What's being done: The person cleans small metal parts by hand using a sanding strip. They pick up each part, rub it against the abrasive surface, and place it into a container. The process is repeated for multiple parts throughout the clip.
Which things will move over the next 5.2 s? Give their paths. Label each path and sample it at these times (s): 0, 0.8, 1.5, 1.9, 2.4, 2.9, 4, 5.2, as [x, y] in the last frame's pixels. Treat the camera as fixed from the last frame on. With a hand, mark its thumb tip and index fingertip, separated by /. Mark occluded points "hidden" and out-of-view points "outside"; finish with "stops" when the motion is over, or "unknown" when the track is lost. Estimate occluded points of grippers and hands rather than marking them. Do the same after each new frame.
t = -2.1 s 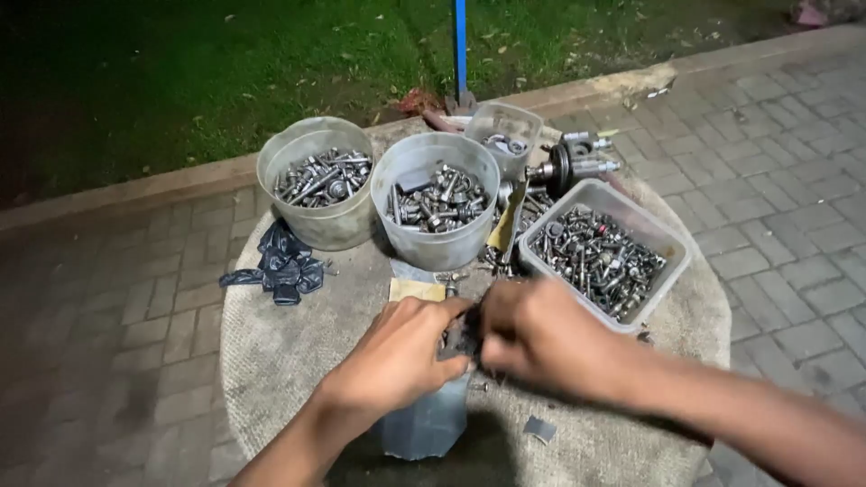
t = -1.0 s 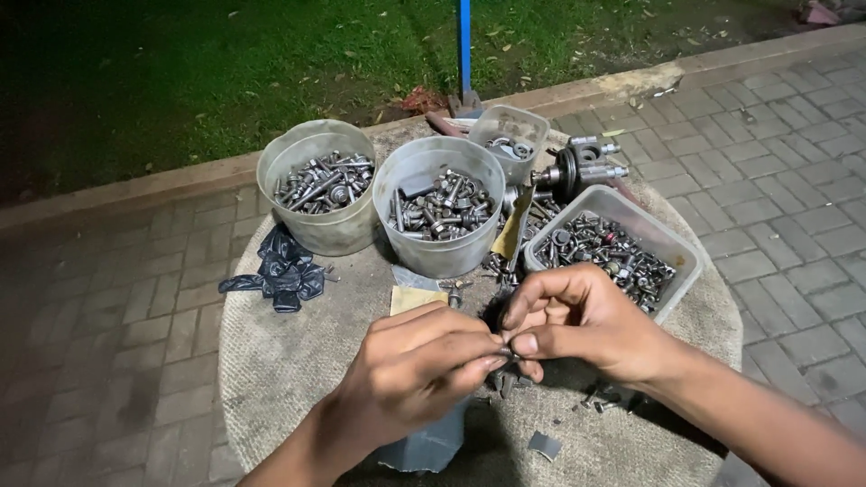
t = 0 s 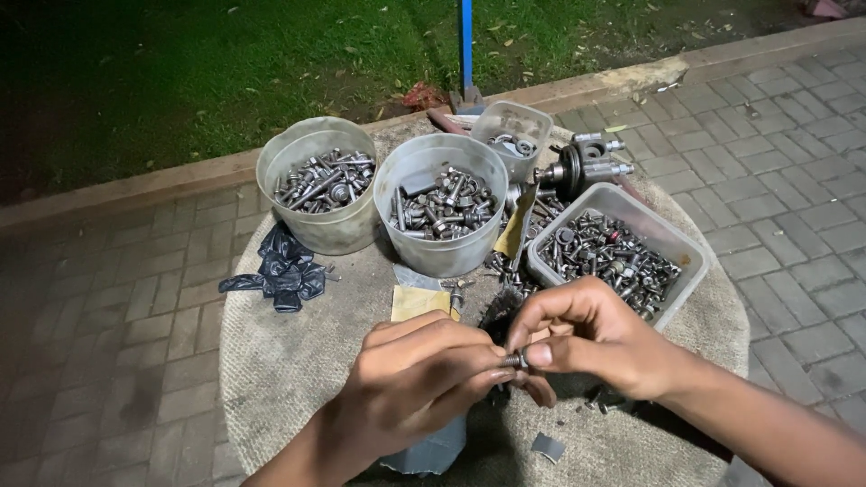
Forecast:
dark wire brush: [502, 311] [502, 311] [481, 347] [482, 351] [476, 343] stops
left hand: [496, 374]/[502, 359] [489, 362]/[497, 364] [481, 394]/[482, 313] [484, 391]/[482, 314] [488, 371]/[484, 306] [481, 383]/[483, 302] [489, 383]/[483, 309] [490, 378]/[477, 311]
right hand: [525, 359]/[512, 369] [518, 372]/[510, 366] [490, 340]/[523, 363] [488, 336]/[511, 335] [482, 328]/[495, 333] [477, 355]/[500, 357] [487, 365]/[500, 357] [477, 378]/[503, 371]

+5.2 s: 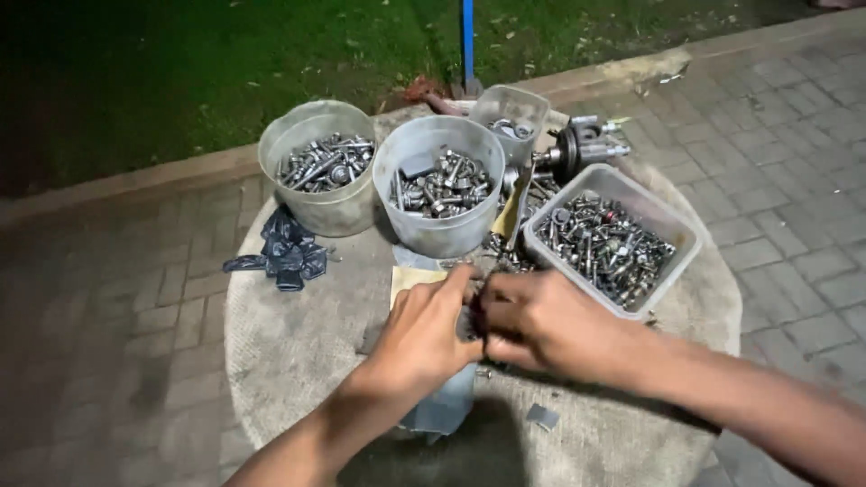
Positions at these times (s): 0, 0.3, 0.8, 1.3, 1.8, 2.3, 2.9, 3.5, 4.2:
short hex-head bolt: hidden hidden hidden [499, 278] [504, 287] [496, 292] [490, 307] [503, 313] [513, 316]
dirty grey-brown rag: [371, 338] [371, 338] [391, 334] [411, 330] [464, 337] [477, 343] [479, 348] [477, 345] [485, 357]
dark wire brush: [474, 315] [484, 307] [484, 304] [497, 275] stops
left hand: [486, 348]/[474, 286] [483, 353]/[479, 288] [482, 344]/[471, 276] [415, 337]/[436, 324] [462, 302]/[474, 306] [477, 304]/[489, 288] [479, 309]/[482, 300] [477, 297]/[484, 295] [490, 324]/[503, 310]
right hand: [473, 347]/[499, 342] [496, 299]/[520, 292] [498, 289]/[521, 282] [517, 286]/[511, 285] [519, 293]/[516, 283] [507, 304]/[492, 297] [490, 327]/[492, 294] [501, 332]/[509, 310] [504, 343]/[507, 305]

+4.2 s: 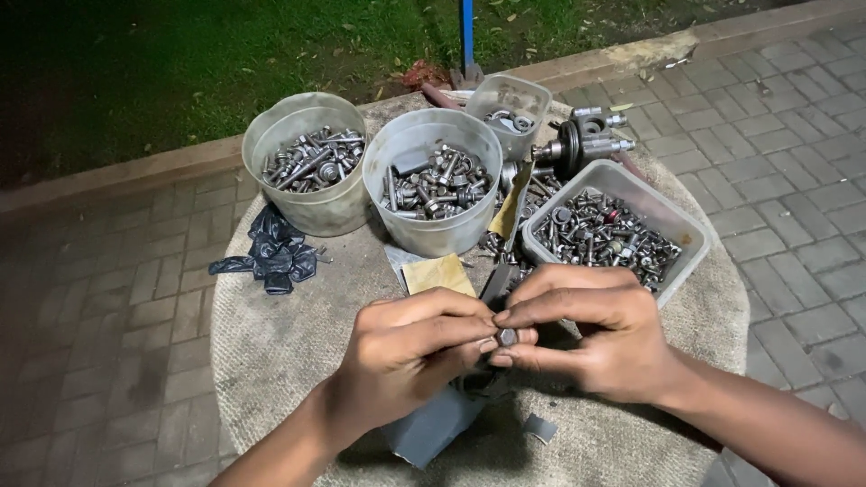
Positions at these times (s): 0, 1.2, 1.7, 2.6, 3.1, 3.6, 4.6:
dirty grey-brown rag: [476, 379] [449, 335] [449, 325] [448, 333] stops
dark wire brush: [495, 284] [475, 313] [471, 309] [469, 319] stops
left hand: [480, 348]/[495, 332] [476, 363]/[460, 305] [467, 351]/[453, 294] [465, 359]/[453, 303] [469, 356]/[451, 299] [466, 360]/[462, 317] [469, 360]/[460, 302]
right hand: [497, 364]/[500, 323] [491, 313]/[484, 316] [483, 311]/[482, 308] [493, 305]/[480, 297] [493, 308]/[487, 303] [479, 320]/[477, 342] [485, 284]/[472, 299]

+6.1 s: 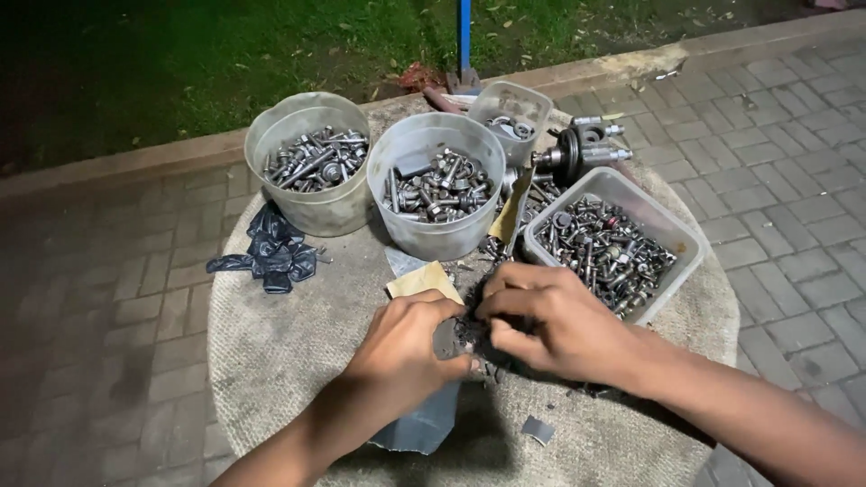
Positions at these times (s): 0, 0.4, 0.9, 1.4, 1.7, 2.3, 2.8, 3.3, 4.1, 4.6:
short hex-head bolt: hidden hidden hidden hidden hidden hidden [566, 257] [555, 285] [502, 330] [517, 363]
dirty grey-brown rag: [448, 340] [449, 336] [449, 341] [449, 333] [446, 340] [446, 341] [450, 338] [446, 320] hidden hidden
dark wire brush: [471, 321] [469, 321] [469, 324] [472, 316] [475, 309] [476, 306] [491, 298] [492, 289] stops
left hand: [471, 356]/[464, 305] [472, 358]/[457, 299] [475, 362]/[467, 314] [472, 355]/[461, 301] [474, 362]/[453, 305] [485, 357]/[455, 306] [479, 359]/[460, 300] [504, 325]/[470, 271] [487, 357]/[483, 340] [504, 376]/[504, 362]
right hand: [476, 327]/[476, 324] [477, 320]/[475, 317] [491, 304]/[487, 323] [529, 282]/[487, 299] [491, 339]/[478, 349] [505, 346]/[479, 350] [576, 251]/[584, 234] [559, 273]/[569, 269] [557, 270]/[540, 277] [581, 392]/[587, 392]

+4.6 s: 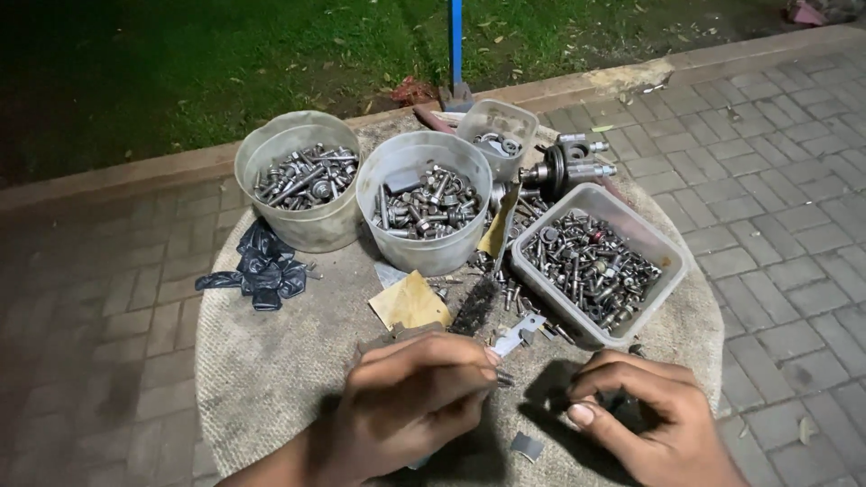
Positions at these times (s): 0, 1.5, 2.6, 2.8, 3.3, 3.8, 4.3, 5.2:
short steel bolt: [555, 405] [564, 292] [494, 326] [487, 311] hidden hidden hidden hidden
dark wire brush: [475, 307] hidden hidden [469, 310] [465, 312] [468, 321] [467, 319] [467, 326]
left hand: [489, 392]/[488, 378] [572, 307]/[581, 306] [499, 325]/[493, 313] [473, 353]/[487, 267] [446, 399]/[458, 324] [449, 396]/[447, 319] [448, 394]/[449, 319] [449, 400]/[445, 343]
right hand: [567, 406]/[572, 405] [576, 315]/[557, 304] [502, 332]/[496, 320] [495, 324]/[492, 313] [460, 367]/[484, 365] [474, 326]/[478, 329] [481, 324]/[484, 338] [466, 359]/[490, 364]

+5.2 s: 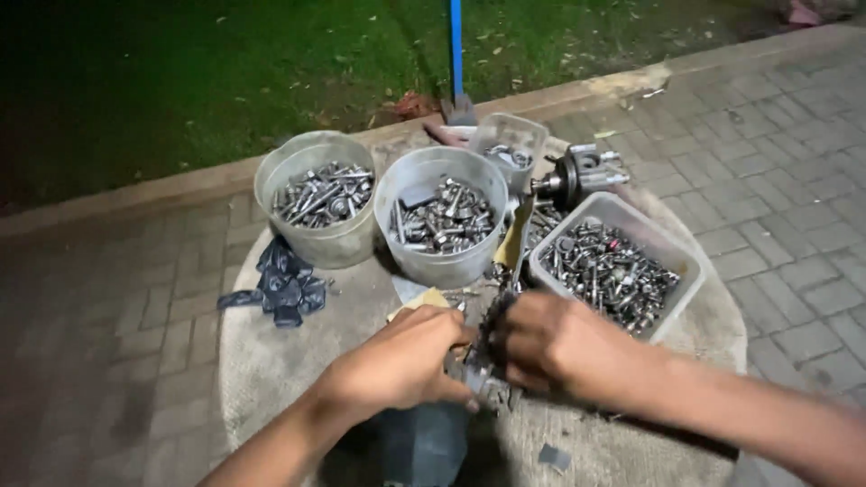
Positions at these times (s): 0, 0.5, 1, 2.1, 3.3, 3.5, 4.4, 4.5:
short steel bolt: hidden hidden hidden [521, 324] [496, 307] [500, 308] hidden hidden
dirty grey-brown rag: [460, 365] hidden hidden hidden [444, 327] [468, 351] [494, 383] [491, 379]
grey sandpaper sheet: [422, 444] [422, 444] [422, 444] [422, 444] [436, 394] [405, 432] [444, 454] [444, 454]
yellow-backed sandpaper piece: [422, 302] [422, 302] [422, 302] hidden [391, 397] [393, 404] [404, 444] [404, 444]
dark wire brush: [489, 331] [487, 328] [488, 327] [479, 366] [479, 366] [479, 366] hidden hidden
left hand: [474, 407]/[467, 349] [477, 403]/[472, 332] [476, 404]/[463, 348] [493, 330]/[512, 314] [436, 282]/[442, 270] [467, 305]/[488, 299] [488, 324]/[501, 313] [486, 329]/[500, 317]
right hand: [492, 367]/[516, 371] [505, 323]/[513, 329] [510, 346]/[522, 343] [535, 313]/[515, 301] [511, 315]/[501, 299] [512, 312]/[501, 292] [515, 339]/[512, 332] [515, 330]/[510, 323]

